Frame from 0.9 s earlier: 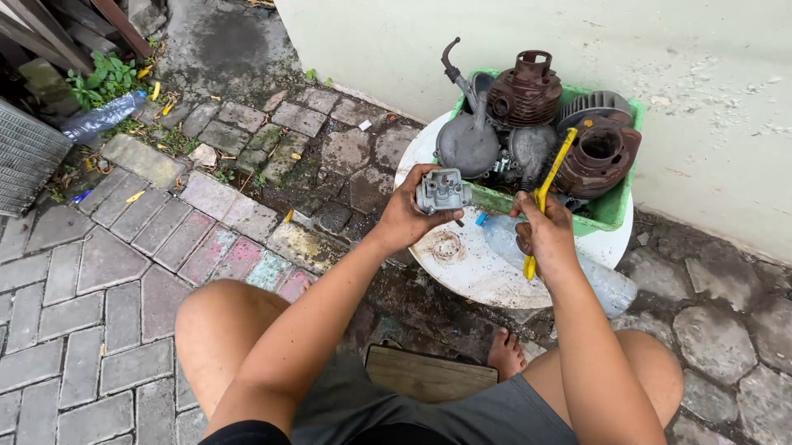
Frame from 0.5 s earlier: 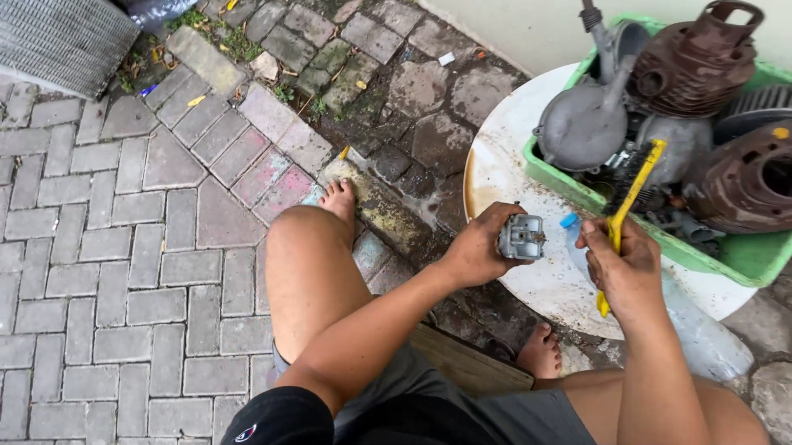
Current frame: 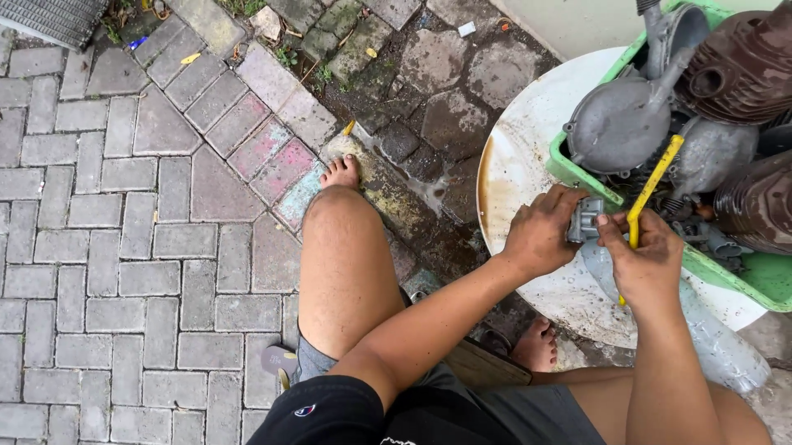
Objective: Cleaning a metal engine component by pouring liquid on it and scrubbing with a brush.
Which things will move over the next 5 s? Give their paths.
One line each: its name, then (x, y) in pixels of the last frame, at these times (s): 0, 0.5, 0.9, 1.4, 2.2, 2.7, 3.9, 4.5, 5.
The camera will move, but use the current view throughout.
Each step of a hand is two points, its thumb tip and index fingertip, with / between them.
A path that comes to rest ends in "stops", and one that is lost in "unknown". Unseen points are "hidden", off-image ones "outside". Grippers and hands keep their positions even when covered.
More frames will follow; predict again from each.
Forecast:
gray metal carburetor: (587, 220) (594, 274) (601, 276) (601, 263) (601, 261) (598, 257) stops
yellow wire brush: (636, 213) (649, 249) (647, 262) (648, 266) (654, 261) (650, 258) (637, 250) (644, 249) (645, 248)
small metal adjustment screw: hidden hidden hidden (620, 276) (624, 268) (616, 264) hidden hidden (620, 260)
left hand: (578, 241)/(583, 193) (579, 288)/(588, 248) (587, 292)/(591, 244) (573, 284)/(599, 244) (576, 277)/(602, 238) (571, 270)/(599, 232) (574, 269)/(601, 237) (574, 273)/(602, 240) (575, 272)/(594, 238)
right hand: (601, 219)/(611, 224) (625, 279)/(629, 279) (623, 288)/(628, 295) (631, 276)/(635, 294) (638, 266)/(629, 290) (622, 271)/(628, 269) (620, 265)/(621, 264) (623, 265)/(623, 271) (630, 269)/(631, 266)

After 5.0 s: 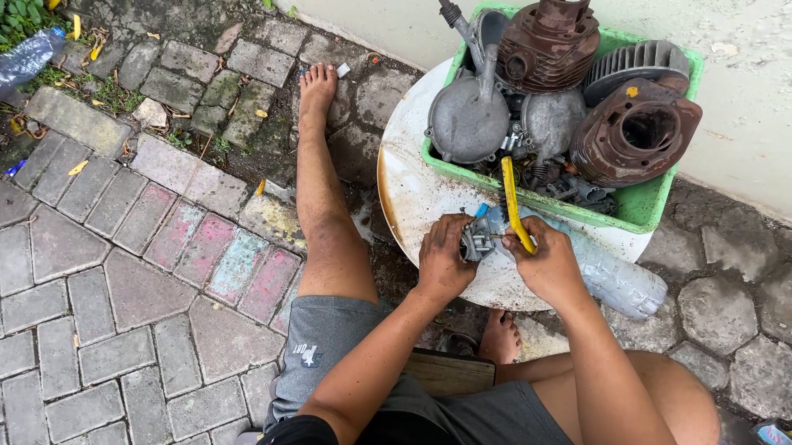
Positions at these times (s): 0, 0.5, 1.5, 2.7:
gray metal carburetor: (478, 239) (438, 215) (406, 220) (400, 228)
yellow wire brush: (514, 218) (496, 226) (464, 267) (467, 248)
small metal adjustment screw: (499, 235) (479, 235) (451, 271) (432, 247)
left hand: (472, 258)/(471, 223) (459, 227)/(426, 199) (435, 224)/(406, 207) (410, 236)/(381, 215)
right hand: (508, 240)/(509, 237) (484, 236)/(486, 247) (444, 296)/(458, 285) (463, 263)/(470, 251)

